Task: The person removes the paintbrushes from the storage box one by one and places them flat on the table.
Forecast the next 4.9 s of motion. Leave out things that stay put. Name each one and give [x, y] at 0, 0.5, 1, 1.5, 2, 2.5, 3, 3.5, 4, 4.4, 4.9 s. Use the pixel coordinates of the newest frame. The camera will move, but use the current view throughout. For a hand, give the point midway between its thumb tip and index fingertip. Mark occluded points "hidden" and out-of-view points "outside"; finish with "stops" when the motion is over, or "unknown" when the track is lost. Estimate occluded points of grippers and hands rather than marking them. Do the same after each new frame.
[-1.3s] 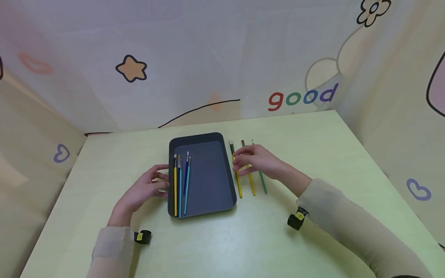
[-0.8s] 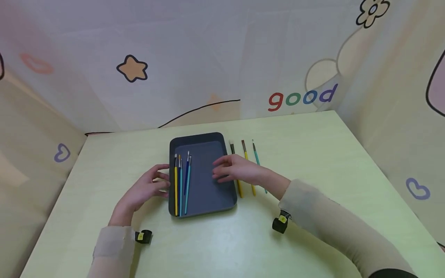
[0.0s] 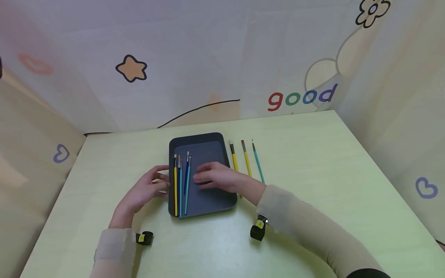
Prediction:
teal paintbrush: [188, 185] [183, 186] [178, 187] [177, 186] [178, 186] [186, 183] [202, 178] [218, 173] [234, 166] [251, 161] [262, 162]
right hand: [200, 171] [190, 170] [184, 175] [180, 180] [182, 179] [189, 175] [204, 170] [218, 164] [234, 159] [249, 154] [260, 154]

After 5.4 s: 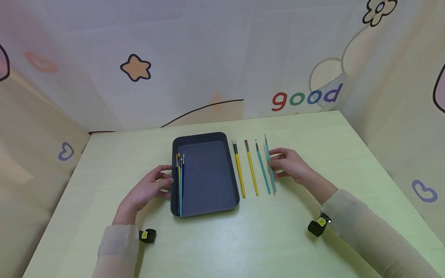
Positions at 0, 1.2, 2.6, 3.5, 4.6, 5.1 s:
right hand: [267, 156] [271, 160] [257, 150] [224, 155] [200, 167] [191, 168]

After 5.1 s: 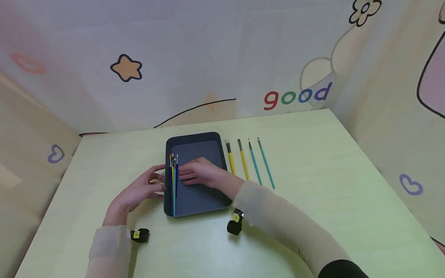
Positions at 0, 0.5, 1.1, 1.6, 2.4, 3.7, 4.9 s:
teal paintbrush: [175, 187] [173, 186] [173, 185] [173, 185] [182, 180] [204, 173] [234, 171]
right hand: [184, 168] [179, 171] [178, 176] [178, 176] [185, 170] [205, 162] [234, 160]

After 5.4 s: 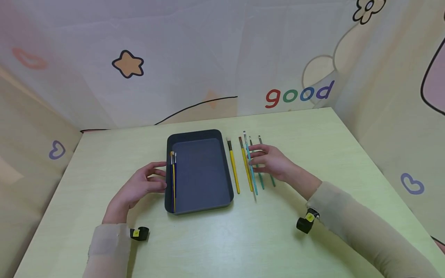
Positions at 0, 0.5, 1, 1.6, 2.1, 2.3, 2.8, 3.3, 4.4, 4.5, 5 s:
teal paintbrush: [251, 163] [264, 156] [274, 157] [278, 159] stops
right hand: [249, 153] [262, 147] [271, 148] [274, 151] [274, 151] [273, 151] [275, 152] [274, 150] [231, 147] [227, 148] [207, 156]

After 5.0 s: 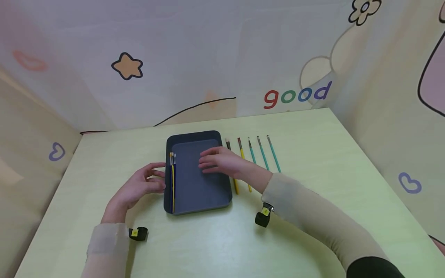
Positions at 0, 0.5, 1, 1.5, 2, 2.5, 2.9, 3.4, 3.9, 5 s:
dark blue paintbrush with orange tip: [172, 183] [172, 183] [172, 183] [171, 181] [171, 180] [174, 181] [175, 180] [181, 179] [191, 176] [222, 171]
right hand: [206, 156] [196, 162] [185, 166] [180, 168] [178, 171] [177, 173] [179, 173] [184, 170] [192, 166] [220, 161]

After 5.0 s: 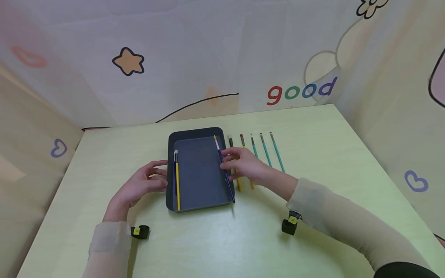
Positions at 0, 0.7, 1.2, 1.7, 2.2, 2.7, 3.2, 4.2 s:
dark blue paintbrush with orange tip: [225, 169] [250, 164] [266, 160] [281, 158] [285, 159] [289, 156] stops
right hand: [223, 159] [246, 153] [262, 150] [277, 148] [280, 149] [283, 148] stops

